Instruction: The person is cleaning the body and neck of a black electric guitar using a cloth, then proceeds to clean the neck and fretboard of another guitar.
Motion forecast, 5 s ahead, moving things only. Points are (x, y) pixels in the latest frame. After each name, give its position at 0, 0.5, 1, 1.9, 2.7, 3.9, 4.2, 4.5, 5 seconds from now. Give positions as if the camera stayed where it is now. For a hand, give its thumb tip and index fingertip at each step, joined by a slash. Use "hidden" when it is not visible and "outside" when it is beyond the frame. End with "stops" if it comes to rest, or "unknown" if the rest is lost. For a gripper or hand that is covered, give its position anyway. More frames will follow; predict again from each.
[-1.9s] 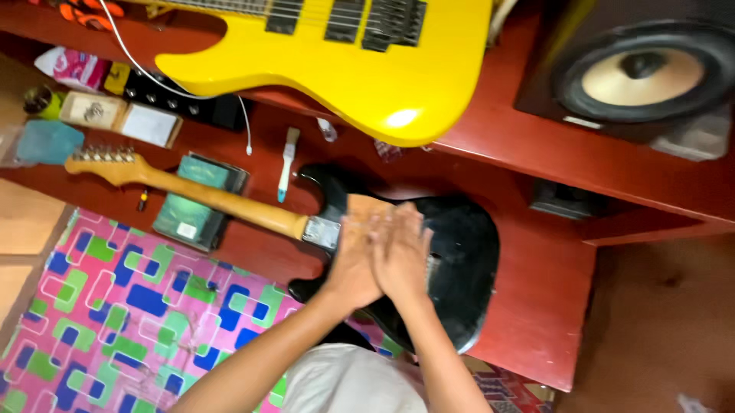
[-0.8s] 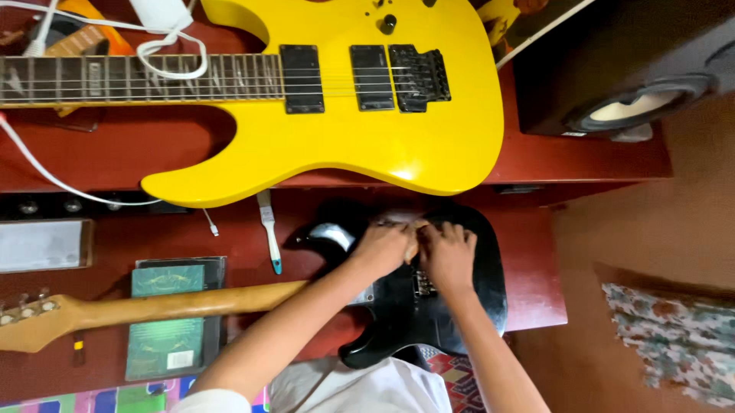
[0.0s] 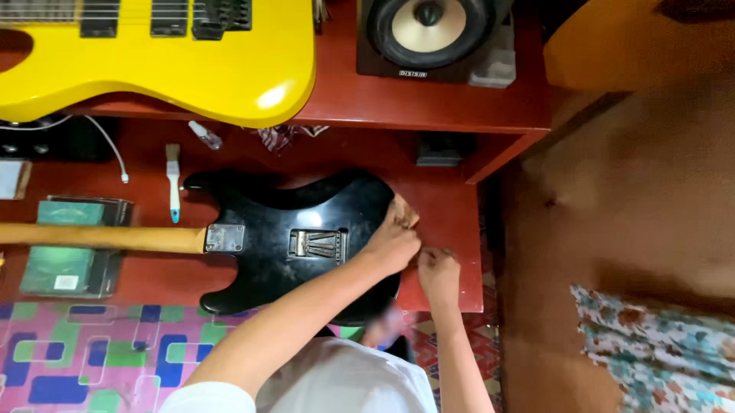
orange cleaning cloth: (402, 215) (412, 220) (385, 295) (333, 277) (366, 231) (370, 218) (369, 212) (368, 207) (339, 189)
left hand: (420, 234)/(414, 243) (423, 242)/(415, 244) (344, 346)/(365, 328) (324, 275)/(326, 241) (357, 238)/(356, 208) (344, 248)/(349, 193) (396, 244)/(397, 214) (390, 231)/(387, 195) (350, 201)/(334, 178)
right hand: (426, 257)/(424, 252) (415, 261)/(418, 245) (360, 322)/(376, 281) (329, 317)/(332, 289) (384, 238)/(375, 216) (379, 232)/(373, 202) (379, 244)/(374, 215) (378, 246)/(369, 215) (335, 218)/(331, 188)

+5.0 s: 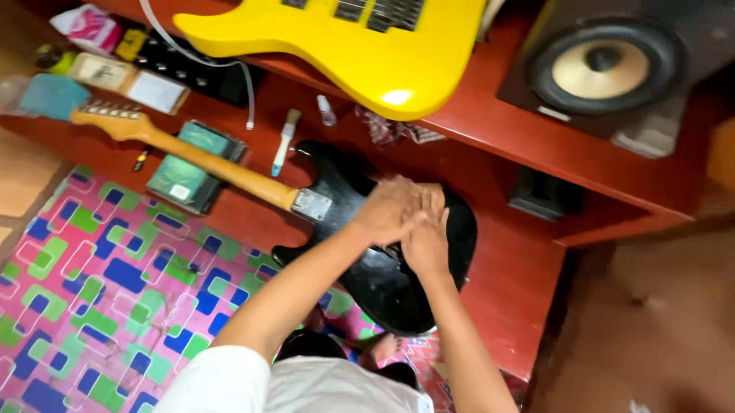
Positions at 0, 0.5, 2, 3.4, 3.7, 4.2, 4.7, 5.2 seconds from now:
orange cleaning cloth: (420, 202) hidden (312, 220) (305, 263) (276, 233) (227, 183) (227, 197) (209, 184)
left hand: (427, 217)/(420, 190) (291, 159)/(295, 148) (301, 231)/(295, 229) (267, 268)/(280, 245) (231, 224)/(243, 223) (228, 174)/(229, 168) (204, 194)/(238, 179) (206, 189)/(219, 180)
right hand: (405, 227)/(412, 198) (292, 158)/(293, 139) (320, 233)/(329, 211) (278, 277)/(267, 253) (244, 245)/(240, 236) (228, 185)/(241, 166) (228, 195)/(260, 178) (216, 190)/(236, 171)

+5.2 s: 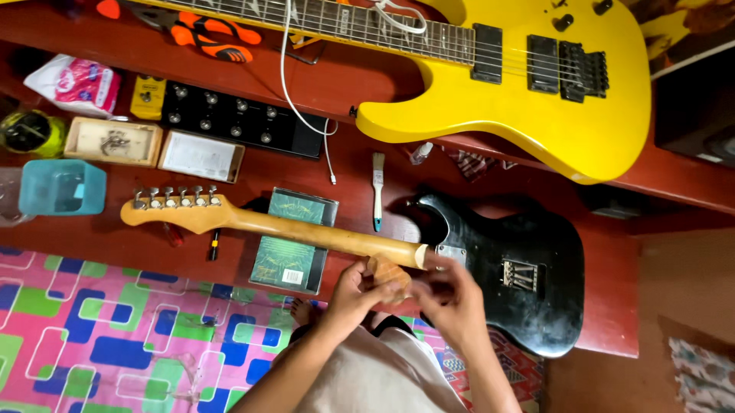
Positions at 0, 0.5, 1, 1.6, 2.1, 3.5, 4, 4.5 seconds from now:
orange cleaning cloth: (388, 279) (391, 293) (401, 262) (267, 215) (402, 242) (427, 265) (445, 242) (477, 257)
left hand: (397, 288)/(391, 270) (392, 277)/(374, 283) (371, 262)/(370, 247) (245, 251)/(242, 224) (404, 268)/(414, 248) (417, 273)/(423, 264) (444, 235)/(444, 231) (477, 272)/(481, 250)
right hand: (411, 288)/(423, 261) (393, 293)/(407, 297) (425, 261)/(429, 230) (264, 263)/(247, 223) (413, 268)/(418, 254) (441, 285)/(441, 285) (480, 285)/(482, 277) (481, 287)/(482, 278)

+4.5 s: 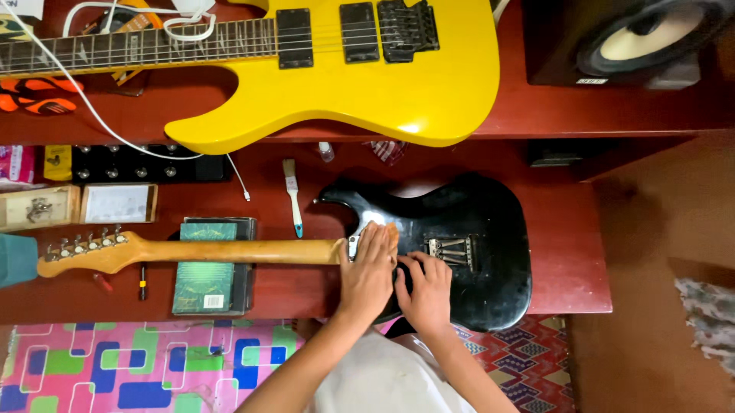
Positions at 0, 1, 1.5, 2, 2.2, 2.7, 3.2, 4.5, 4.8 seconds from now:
orange cleaning cloth: (387, 241) (376, 302) (347, 338) (412, 348) (438, 327) (506, 300) (491, 232) (508, 305) (421, 288)
left hand: (389, 256)/(390, 232) (384, 324)/(392, 315) (354, 328)/(339, 329) (412, 335)/(403, 335) (445, 341)/(442, 325) (513, 333)/(516, 300) (531, 287)/(522, 246) (489, 345)/(494, 311) (392, 326)/(396, 296)
right hand: (402, 271)/(400, 261) (394, 296)/(402, 274) (340, 321)/(352, 307) (430, 326)/(428, 319) (461, 326)/(457, 322) (516, 268)/(520, 267) (513, 226)/(507, 206) (500, 346)/(483, 332) (402, 325)/(393, 317)

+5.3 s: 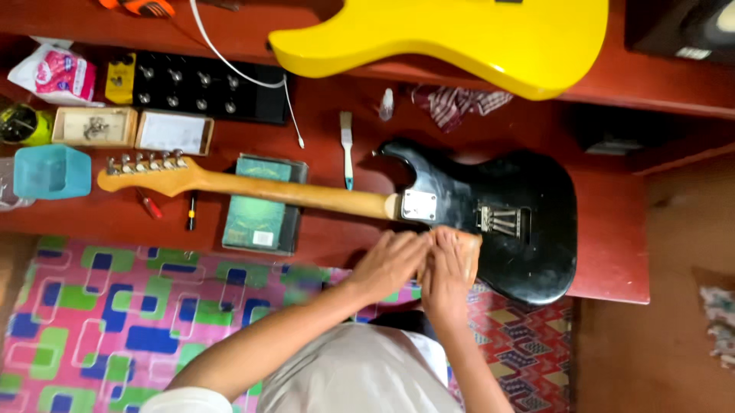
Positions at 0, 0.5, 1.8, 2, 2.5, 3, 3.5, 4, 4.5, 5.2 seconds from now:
orange cleaning cloth: (459, 254) (433, 230) (222, 190) (191, 183) (154, 201) (188, 192) (183, 175) (185, 160) (174, 162) (156, 187)
left hand: (418, 262)/(430, 242) (370, 263)/(377, 225) (164, 230)/(169, 213) (160, 217)/(165, 209) (88, 187)/(89, 178) (191, 217)/(189, 205) (169, 178)/(165, 179) (156, 154)/(151, 157) (170, 164)/(165, 151) (110, 169)/(124, 148)
right hand: (429, 265)/(430, 242) (411, 238)/(418, 200) (232, 205)/(230, 191) (194, 202)/(194, 190) (164, 207)/(165, 206) (177, 185)/(165, 175) (192, 155)/(207, 139) (201, 148)/(209, 158) (167, 173)/(189, 162) (176, 183)/(188, 182)

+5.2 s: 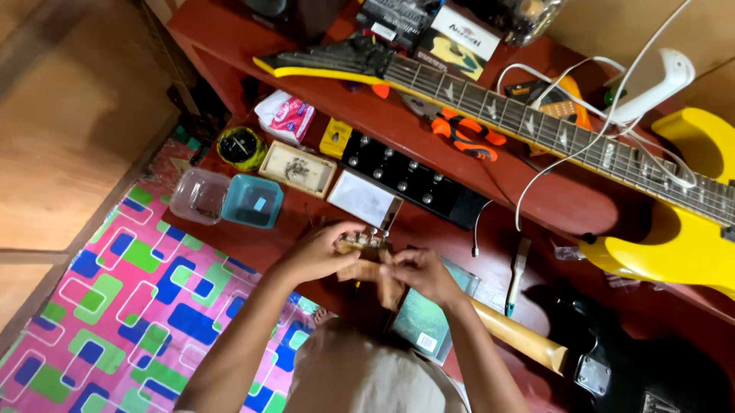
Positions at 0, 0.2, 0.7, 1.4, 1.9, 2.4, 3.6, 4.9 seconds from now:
orange cleaning cloth: (373, 275) (381, 271) (371, 265) (366, 253) (370, 247) (347, 241) (335, 234) (334, 240)
left hand: (354, 255)/(362, 231) (371, 258)/(378, 243) (364, 238)/(363, 223) (365, 222)/(366, 224) (358, 222)/(361, 221) (345, 219)/(349, 189) (323, 230)/(323, 210) (320, 240)/(329, 223)
right hand: (386, 273)/(390, 270) (383, 251)/(374, 250) (364, 246)/(370, 233) (374, 229)/(375, 231) (363, 226)/(369, 231) (348, 234)/(364, 224) (329, 225)/(343, 221) (344, 249)/(341, 241)

